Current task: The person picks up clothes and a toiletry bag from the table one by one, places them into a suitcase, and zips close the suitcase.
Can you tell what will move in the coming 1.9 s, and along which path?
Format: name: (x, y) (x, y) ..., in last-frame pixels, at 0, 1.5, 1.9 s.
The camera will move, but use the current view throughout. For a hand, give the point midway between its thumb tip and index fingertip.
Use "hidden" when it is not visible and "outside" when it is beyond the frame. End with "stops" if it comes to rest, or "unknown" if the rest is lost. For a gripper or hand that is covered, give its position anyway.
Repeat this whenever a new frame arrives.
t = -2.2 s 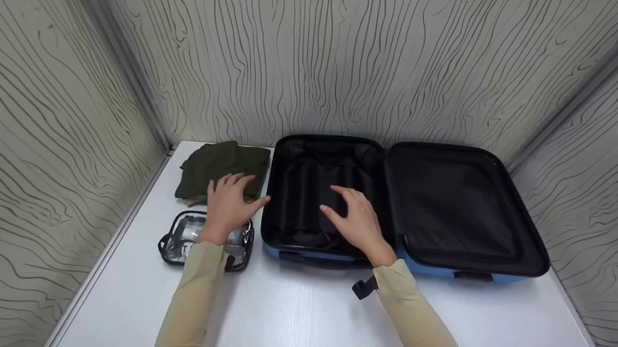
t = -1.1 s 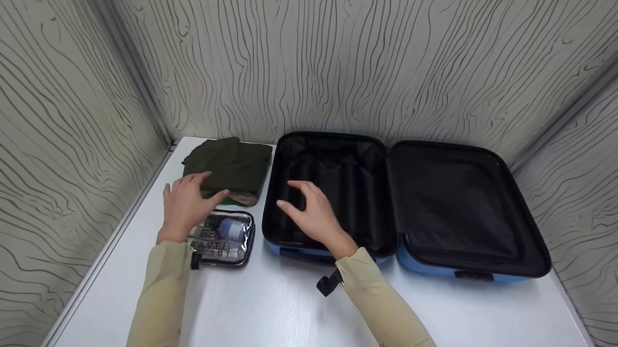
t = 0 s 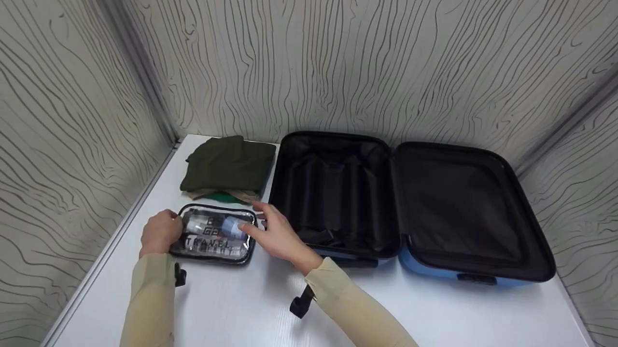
left hand: (184, 228) (182, 222) (178, 211)
right hand: (254, 221) (246, 248) (243, 247)

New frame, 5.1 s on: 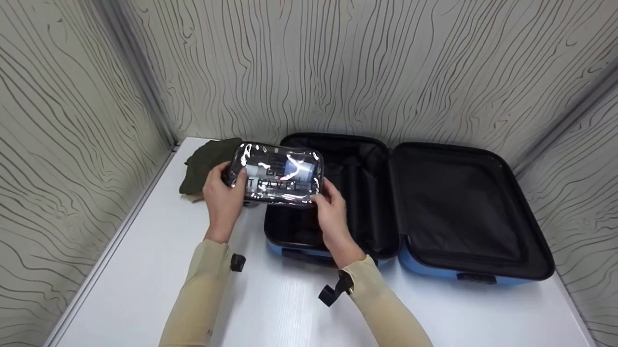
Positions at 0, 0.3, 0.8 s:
clear toiletry bag: (278, 174) (285, 172) (298, 169)
left hand: (245, 174) (252, 173) (260, 178)
right hand: (324, 195) (333, 192) (346, 188)

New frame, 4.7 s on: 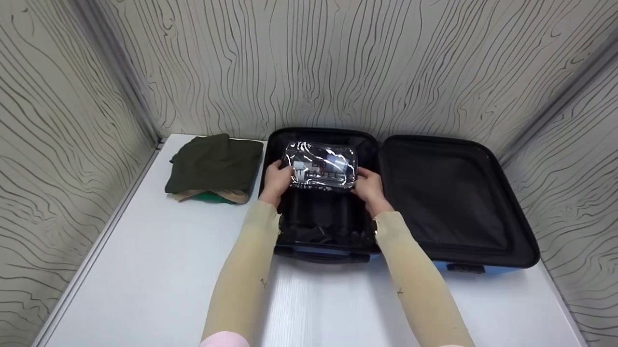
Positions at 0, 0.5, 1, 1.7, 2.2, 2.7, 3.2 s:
folded tan shirt: (231, 196) (231, 196) (231, 196) (231, 196) (231, 196) (231, 196) (182, 196)
left hand: (293, 174) (295, 172) (302, 167) (297, 158) (287, 149) (260, 157) (246, 180)
right hand: (364, 183) (364, 182) (359, 181) (356, 175) (349, 170) (337, 176) (334, 182)

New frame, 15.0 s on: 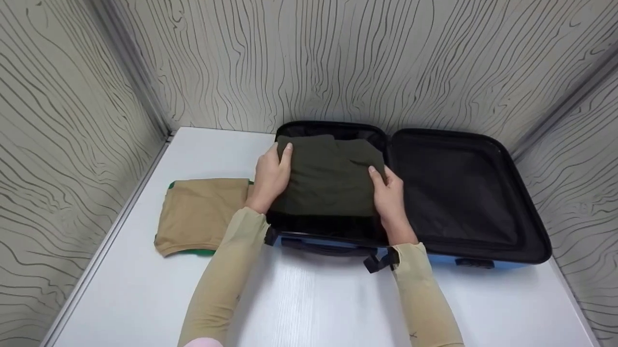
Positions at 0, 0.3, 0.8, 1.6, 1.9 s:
folded olive green shirt: (328, 176) (330, 182) (329, 194) (329, 201) hidden
left hand: (298, 155) (299, 157) (298, 168) (298, 179) unknown
right hand: (377, 171) (378, 177) (376, 189) (375, 200) unknown

